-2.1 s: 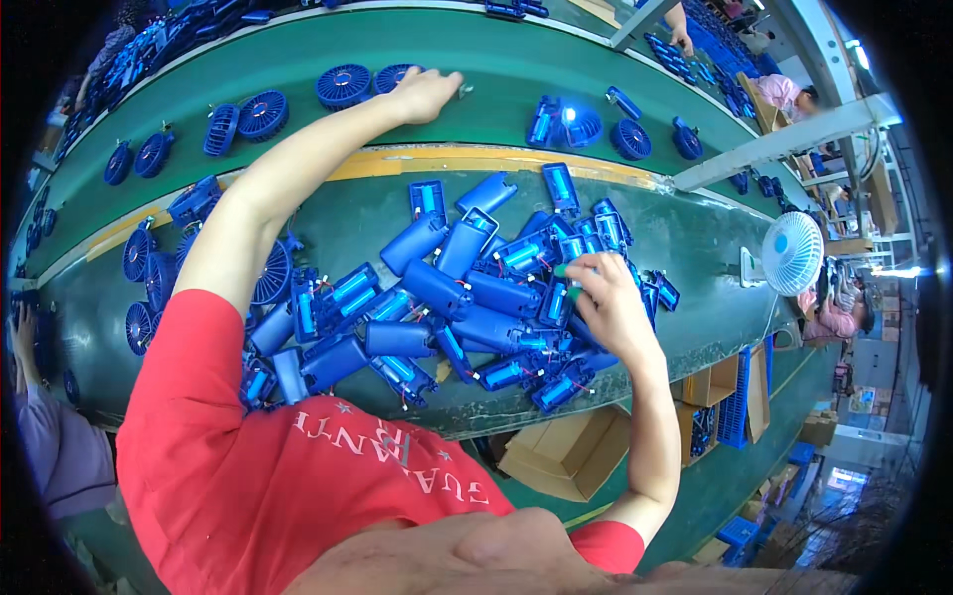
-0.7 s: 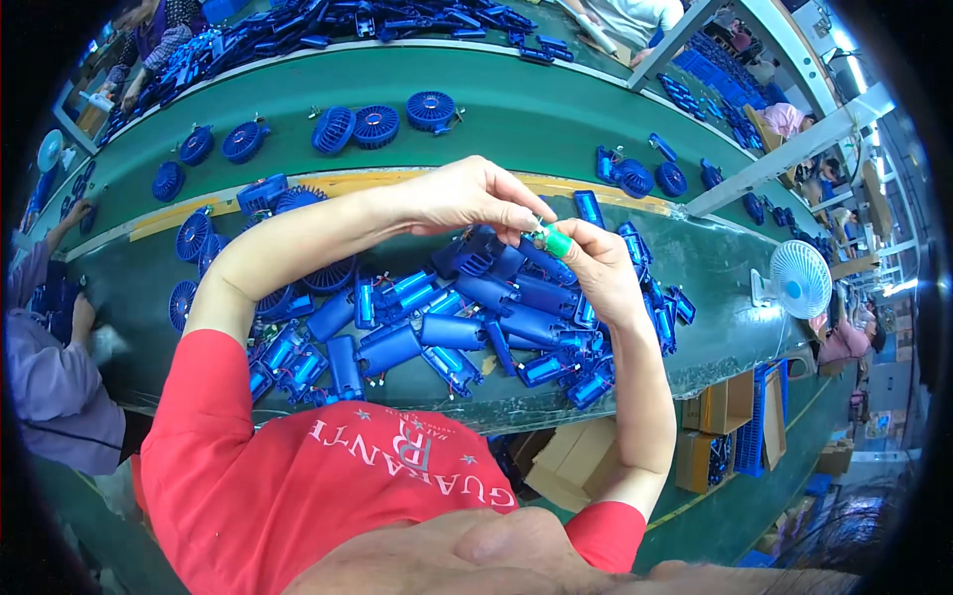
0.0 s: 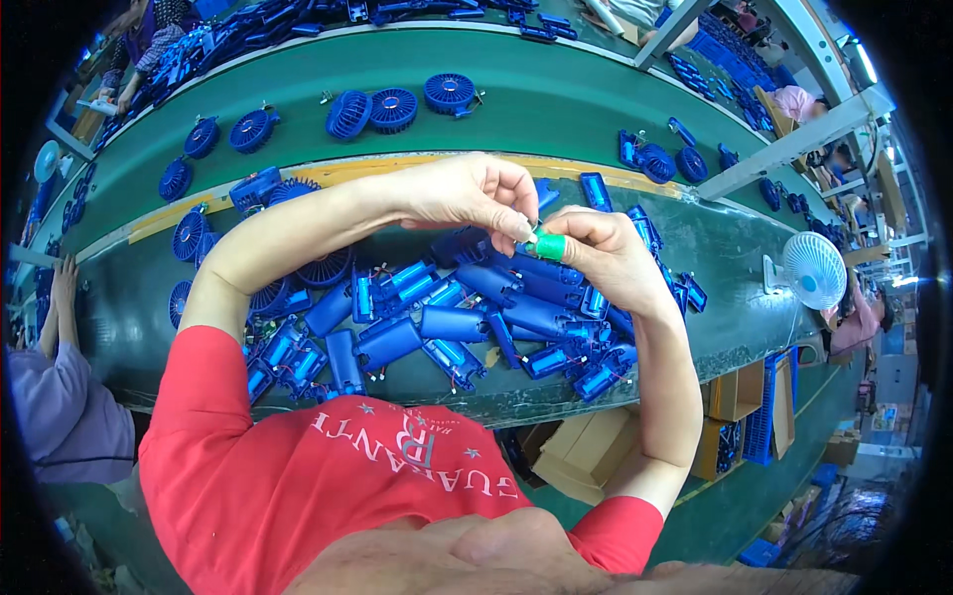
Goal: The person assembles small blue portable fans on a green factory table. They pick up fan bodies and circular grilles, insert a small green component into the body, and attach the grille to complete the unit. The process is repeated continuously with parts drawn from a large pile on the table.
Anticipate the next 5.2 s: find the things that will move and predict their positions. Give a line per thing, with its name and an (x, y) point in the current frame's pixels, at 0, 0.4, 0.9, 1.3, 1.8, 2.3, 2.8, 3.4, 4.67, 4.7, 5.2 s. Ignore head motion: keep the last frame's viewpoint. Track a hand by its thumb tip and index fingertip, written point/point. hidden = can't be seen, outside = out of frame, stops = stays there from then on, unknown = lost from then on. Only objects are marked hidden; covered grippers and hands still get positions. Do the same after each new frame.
blue round fan head: (465, 245) (511, 185) (641, 141) stops
blue round fan head: (450, 94) (450, 94) (434, 95) (435, 139) (474, 166) (470, 203) (439, 201) (429, 225) (602, 129) stops
blue round fan head: (392, 110) (392, 110) (392, 110) (392, 110) (392, 110) (392, 110) (392, 110) (392, 110) (419, 154) (419, 153) (460, 171)
blue fan body: (548, 271) (575, 155) (619, 148) stops
blue fan body: hidden hidden hidden (627, 328) (627, 323) (570, 258) (500, 227) (492, 235) (578, 109) stops
left hand: (529, 231)/(535, 221) (513, 114)/(516, 102) (463, 122)/(467, 113) (474, 129)/(479, 119) (479, 133)/(482, 125) (517, 185)/(525, 178) (506, 199)/(517, 195) (505, 213)/(513, 204) (450, 149)/(453, 140) (451, 148)/(456, 138) (497, 152)/(507, 134)
right hand: (542, 243)/(537, 243) (592, 131)/(579, 130) (651, 204)/(655, 187) (632, 327)/(635, 308) (634, 317)/(635, 303) (596, 227)/(585, 212) (528, 214)/(519, 207) (528, 223)/(522, 224) (566, 226)/(568, 210) (562, 237)/(564, 220) (575, 209)/(568, 208)

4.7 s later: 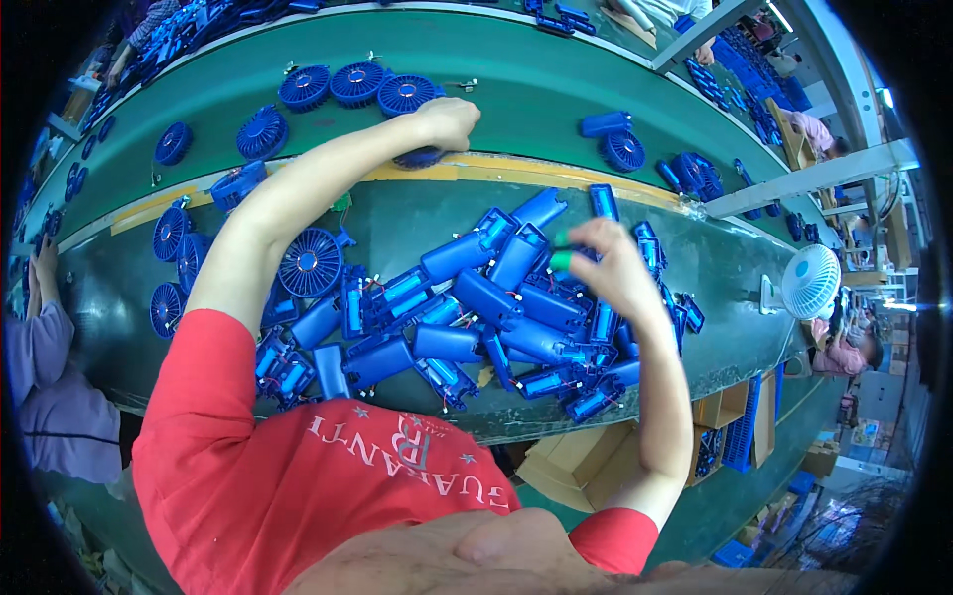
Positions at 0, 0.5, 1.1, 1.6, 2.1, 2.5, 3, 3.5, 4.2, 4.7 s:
blue round fan head: (420, 150) (469, 185) (483, 228) (489, 237) (500, 249) (541, 180) (633, 157) stops
blue round fan head: (407, 97) (407, 97) (407, 97) (407, 97) (407, 97) (407, 97) (473, 102) (436, 165) (502, 270) (512, 274)
blue fan body: (566, 275) (575, 277) (553, 230) (546, 236) (561, 235) (623, 156) (671, 177) stops
blue fan body: hidden hidden hidden hidden hidden (603, 255) (603, 255) (601, 249) (592, 222) (587, 220)
left hand: (455, 144)/(460, 133) (508, 161)/(520, 139) (530, 198)/(543, 182) (535, 195)/(548, 185) (546, 193)/(547, 185) (558, 109)/(554, 93) (511, 127)/(513, 106) (507, 153)/(508, 141) (571, 202)/(572, 196) (569, 211)/(554, 195)
right hand: (568, 255)/(572, 237) (587, 230)/(579, 227) (571, 213)/(577, 198) (560, 215)/(568, 209) (567, 216)/(574, 214) (635, 152)/(638, 145) (628, 257)/(632, 248) (620, 253)/(621, 245) (602, 235)/(614, 223) (597, 231)/(609, 224)

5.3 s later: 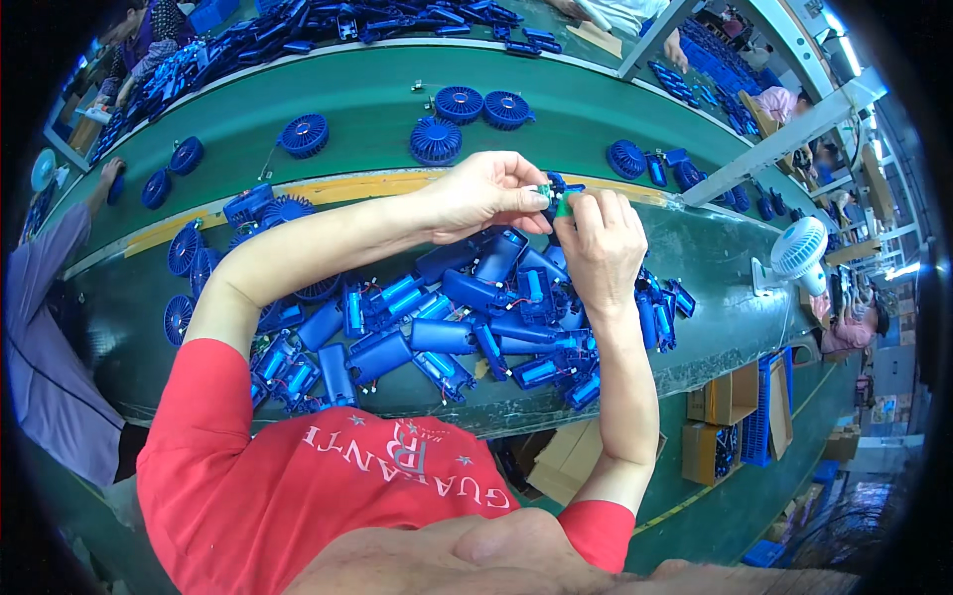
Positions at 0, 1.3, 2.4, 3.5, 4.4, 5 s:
blue round fan head: (484, 241) (492, 259) hidden (675, 156) stops
blue round fan head: (506, 110) (506, 110) (506, 110) (511, 107) (568, 211) (578, 252)
blue fan body: (560, 201) (566, 200) (617, 222) (648, 120) stops
blue fan body: hidden (680, 300) (680, 300) (682, 290) (627, 220) (627, 258)
left hand: (545, 193)/(547, 186) (549, 199)/(553, 206) (605, 230)/(607, 239) (556, 134)/(556, 116) (605, 174)/(608, 172) (614, 211)/(618, 211)
right hand: (567, 213)/(576, 206) (565, 222)/(579, 204) (620, 241)/(633, 233) (687, 280)/(691, 278) (623, 194)/(614, 194) (620, 229)/(616, 232)

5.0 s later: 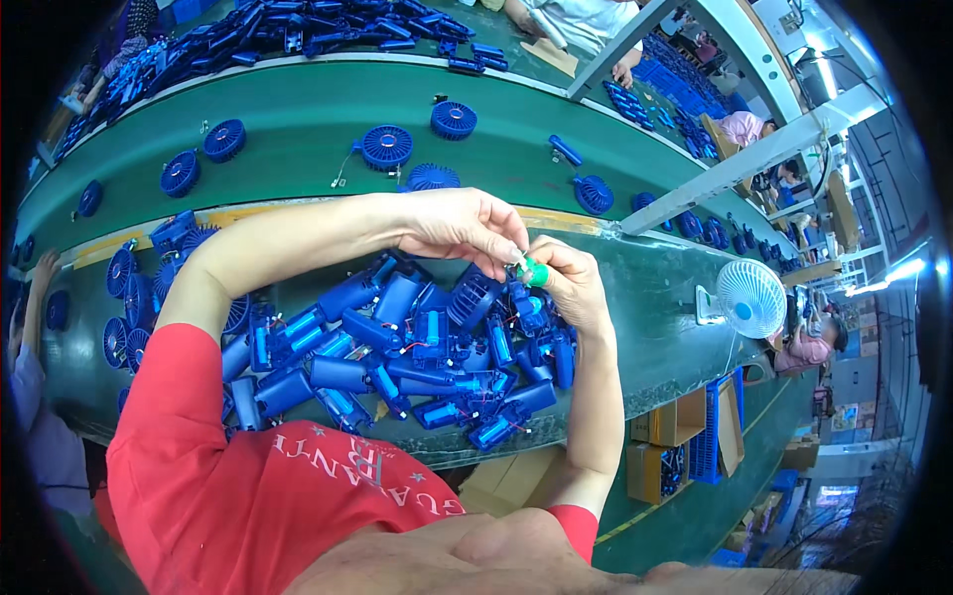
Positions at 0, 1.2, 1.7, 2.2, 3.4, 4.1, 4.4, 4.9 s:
blue round fan head: (474, 297) (543, 189) (657, 197) stops
blue round fan head: (453, 120) (453, 120) (476, 146) (518, 202) (502, 298) (513, 288) (510, 285) (511, 277)
blue fan body: (527, 305) (587, 179) (644, 203) stops
blue fan body: hidden hidden (551, 287) (554, 295) (542, 303) (539, 307) (540, 305) (540, 296)
left hand: (516, 253)/(523, 251) (504, 133)/(497, 102) (497, 166)/(496, 156) (498, 184)/(501, 179) (522, 253)/(533, 247) (525, 261)/(537, 260) (524, 264)/(537, 262) (525, 270)/(528, 262)
right hand: (524, 271)/(522, 273) (592, 163)/(583, 174) (574, 309)/(578, 291) (571, 287)/(568, 274) (540, 263)/(531, 260) (539, 274)/(527, 273) stops

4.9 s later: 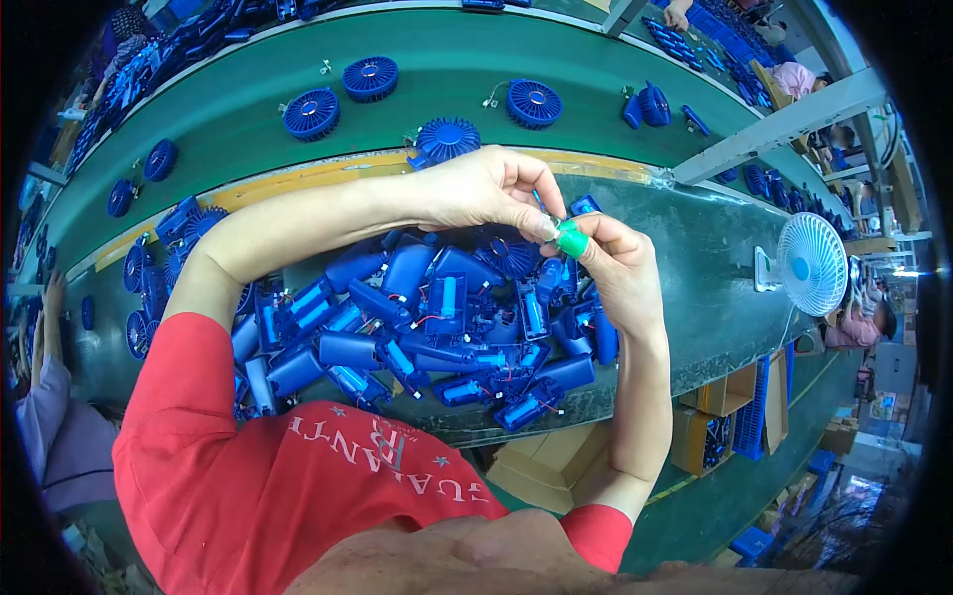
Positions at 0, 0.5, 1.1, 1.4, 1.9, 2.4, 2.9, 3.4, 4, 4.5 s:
blue round fan head: (509, 250) (557, 162) (633, 155) stops
blue round fan head: (533, 104) (533, 104) (505, 102) (433, 182) (455, 222) (464, 246) (475, 255) (486, 265) (497, 258) (501, 247)
blue fan body: (555, 275) (609, 134) (669, 161) stops
blue fan body: hidden hidden hidden hidden (607, 288) (593, 270) (556, 289) (545, 290) (559, 289) (554, 271)
left hand: (551, 228)/(558, 217) (513, 124)/(522, 107) (506, 138)/(499, 134) (527, 145)/(511, 141) (516, 195)/(528, 184) (545, 224)/(555, 215) (527, 233)/(544, 224) (526, 233)/(539, 221) (538, 230)/(549, 221) (543, 222)/(548, 218)
right hand: (568, 235)/(559, 236) (640, 111)/(629, 115) (614, 284)/(620, 263) (621, 256)/(617, 251) (617, 276)/(615, 262) (593, 239)/(588, 238) (555, 250)/(552, 236) (555, 254)/(549, 240) (562, 253)/(556, 241) (560, 235)/(554, 224)

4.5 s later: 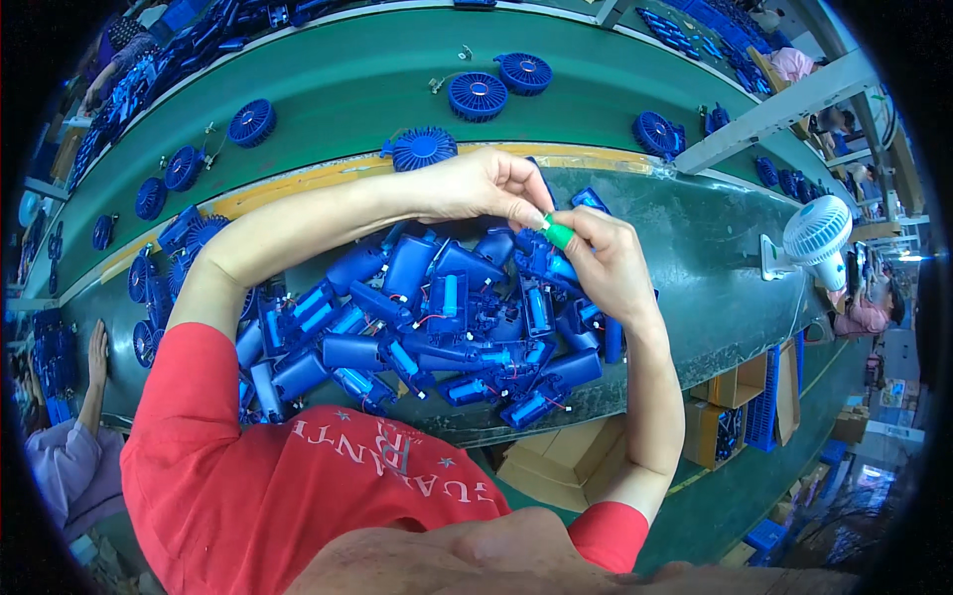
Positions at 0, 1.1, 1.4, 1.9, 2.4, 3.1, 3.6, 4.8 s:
blue round fan head: (499, 242) (667, 112) stops
blue round fan head: (524, 73) (509, 94) (466, 117) (404, 175) (438, 212) (471, 251) (473, 252) (611, 109)
blue round fan head: (476, 95) (476, 95) (476, 95) (476, 95) (476, 95) (476, 95) (476, 95) (453, 94)
blue fan body: (554, 265) (630, 126) stops
blue fan body: hidden hidden hidden hidden (600, 250) (537, 256) (547, 270) (611, 138)
left hand: (543, 217)/(548, 212) (476, 88)/(480, 78) (473, 78)/(472, 71) (502, 167)/(523, 150) (506, 188)/(514, 159) (525, 210)/(536, 197) (527, 219)/(540, 212) (492, 131)/(492, 125)
right hand: (561, 229)/(554, 218) (611, 284)/(607, 260) (591, 247)/(582, 236) (604, 244)/(594, 216) (624, 235)/(628, 219) (553, 225)/(549, 202) (549, 233)/(539, 227) (643, 188)/(634, 174)

